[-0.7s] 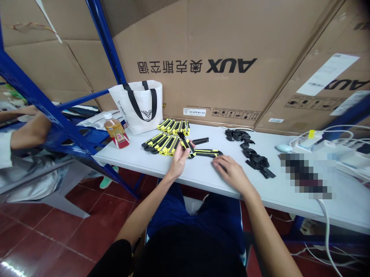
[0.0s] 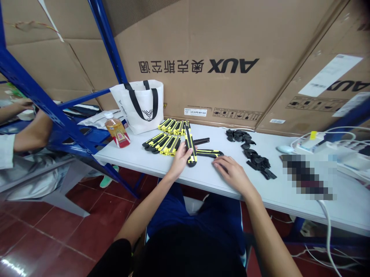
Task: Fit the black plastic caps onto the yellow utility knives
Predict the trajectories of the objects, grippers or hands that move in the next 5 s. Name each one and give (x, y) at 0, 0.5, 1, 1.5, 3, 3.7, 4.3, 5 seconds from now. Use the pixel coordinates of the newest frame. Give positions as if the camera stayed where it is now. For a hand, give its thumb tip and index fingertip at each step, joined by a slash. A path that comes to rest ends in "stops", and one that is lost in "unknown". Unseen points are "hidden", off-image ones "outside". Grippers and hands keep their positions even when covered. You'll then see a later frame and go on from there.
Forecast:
yellow utility knife with black cap: (190, 146) (192, 144) (190, 145) (189, 144) (205, 161) stops
left hand: (194, 147)/(193, 142) (195, 148)/(194, 142) (195, 150)/(191, 140) (196, 152)/(190, 140) (191, 160)/(195, 151) (193, 160)/(195, 151) stops
right hand: (216, 165)/(212, 166) (216, 165)/(212, 166) (216, 165)/(212, 166) (216, 165)/(212, 166) (215, 164)/(216, 153) (216, 163)/(216, 152) (215, 164)/(222, 151) (215, 163)/(221, 153)

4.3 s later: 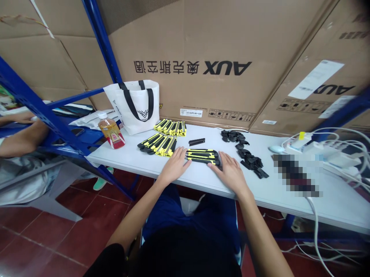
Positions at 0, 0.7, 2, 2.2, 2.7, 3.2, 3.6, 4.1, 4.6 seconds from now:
left hand: (190, 160)/(188, 150) (191, 161)/(189, 151) (191, 161)/(189, 151) (191, 161)/(189, 151) (194, 164)/(193, 156) (193, 166)/(193, 160) (194, 165)/(194, 160) (194, 162)/(196, 155) (191, 161)/(194, 151)

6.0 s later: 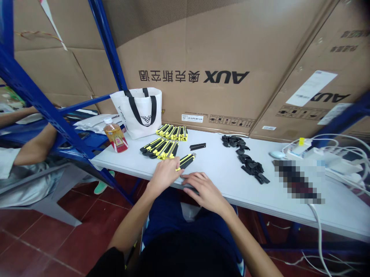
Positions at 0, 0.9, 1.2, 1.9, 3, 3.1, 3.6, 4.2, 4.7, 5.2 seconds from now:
yellow utility knife with black cap: (184, 163) (141, 139) (145, 143) (147, 144) hidden hidden hidden hidden hidden hidden
yellow utility knife with black cap: (183, 160) (140, 137) (144, 140) (146, 141) hidden hidden hidden hidden hidden hidden
yellow utility knife without cap: hidden hidden hidden (178, 149) (198, 163) (198, 162) (198, 160) stops
yellow utility knife without cap: hidden hidden hidden (176, 150) (197, 165) (196, 164) (197, 164) (201, 163) stops
yellow utility knife without cap: hidden hidden hidden (174, 152) (196, 167) (196, 166) (196, 169) (199, 168) stops
left hand: (181, 169)/(178, 169) (142, 144)/(133, 144) (147, 141)/(140, 144) (141, 139)/(141, 139) (122, 139)/(109, 136) (122, 139)/(109, 136) (123, 139)/(109, 137) (177, 154)/(178, 148) (196, 171)/(194, 158) (195, 169)/(191, 155)
right hand: (185, 190)/(183, 187) (186, 188)/(182, 186) (185, 186)/(182, 184) (176, 161)/(177, 153) (206, 172)/(208, 168) (206, 170)/(208, 168) (208, 172)/(212, 172) (208, 169)/(206, 165) (204, 174)/(203, 162) (210, 175)/(211, 160)

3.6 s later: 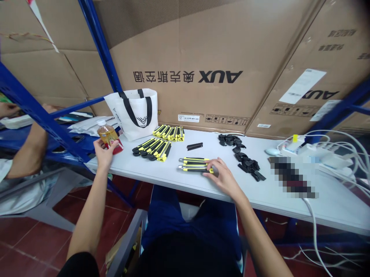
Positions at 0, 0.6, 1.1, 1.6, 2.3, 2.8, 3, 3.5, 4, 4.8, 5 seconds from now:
black blade strip: hidden hidden hidden hidden hidden hidden hidden (197, 144) (199, 139) (215, 158) (220, 157)
left hand: (118, 141)/(104, 139) (173, 155)/(174, 148) (193, 171)/(191, 158) (192, 169)/(188, 155) (191, 168)/(187, 155) (197, 148)/(195, 145) (196, 147)/(194, 146) (196, 146)/(194, 144) (196, 141)/(196, 143) (206, 161)/(204, 157) (204, 160)/(202, 155)
right hand: (204, 171)/(208, 171) (205, 169)/(203, 164) (201, 173)/(200, 161) (206, 174)/(207, 159) (207, 173)/(207, 159) (207, 173)/(207, 160) (206, 172)/(207, 160) (207, 172)/(207, 160) (207, 173)/(208, 157) (223, 157)/(222, 159) (228, 156)/(227, 158)

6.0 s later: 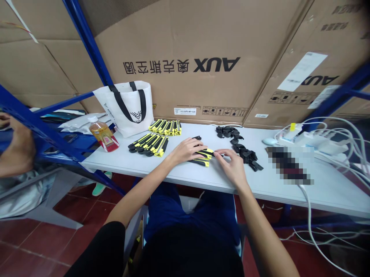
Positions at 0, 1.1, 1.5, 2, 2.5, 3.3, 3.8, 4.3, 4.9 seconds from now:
yellow utility knife without cap: (202, 151) (194, 149) stops
yellow utility knife without cap: (197, 162) (197, 162) (197, 162) (197, 162) (197, 162) (197, 162) (197, 162) (188, 163) (184, 158)
black blade strip: (216, 153) (209, 149) stops
black blade strip: hidden hidden (194, 138) (196, 139) (195, 159) (196, 158) (198, 157) (198, 160) (204, 154)
left hand: (204, 157)/(206, 148) (194, 141)/(192, 141) (193, 141)/(192, 140) (194, 142)/(191, 143) (196, 165)/(192, 165) (196, 167)/(194, 166) (195, 165)/(195, 154) (189, 167)/(190, 157) (190, 160)/(189, 151)
right hand: (216, 153)/(215, 155) (214, 157)/(213, 154) (214, 158)/(212, 155) (212, 156)/(213, 149) (203, 168)/(201, 164) (203, 166)/(202, 166) (210, 159)/(209, 160) (207, 161)/(206, 163) (214, 154)/(215, 157)

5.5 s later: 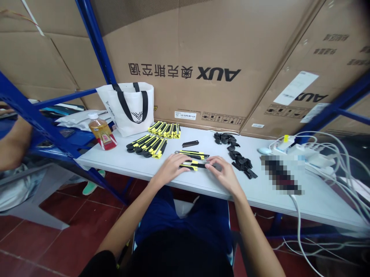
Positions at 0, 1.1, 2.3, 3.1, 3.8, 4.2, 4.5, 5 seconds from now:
black blade strip: (201, 165) (208, 163) stops
left hand: (191, 170)/(194, 161) (191, 168)/(193, 160) (184, 164)/(182, 153) stops
right hand: (207, 164)/(210, 169) (215, 159)/(213, 162) (216, 164)/(212, 159) (214, 165)/(211, 159) (217, 164)/(212, 159) stops

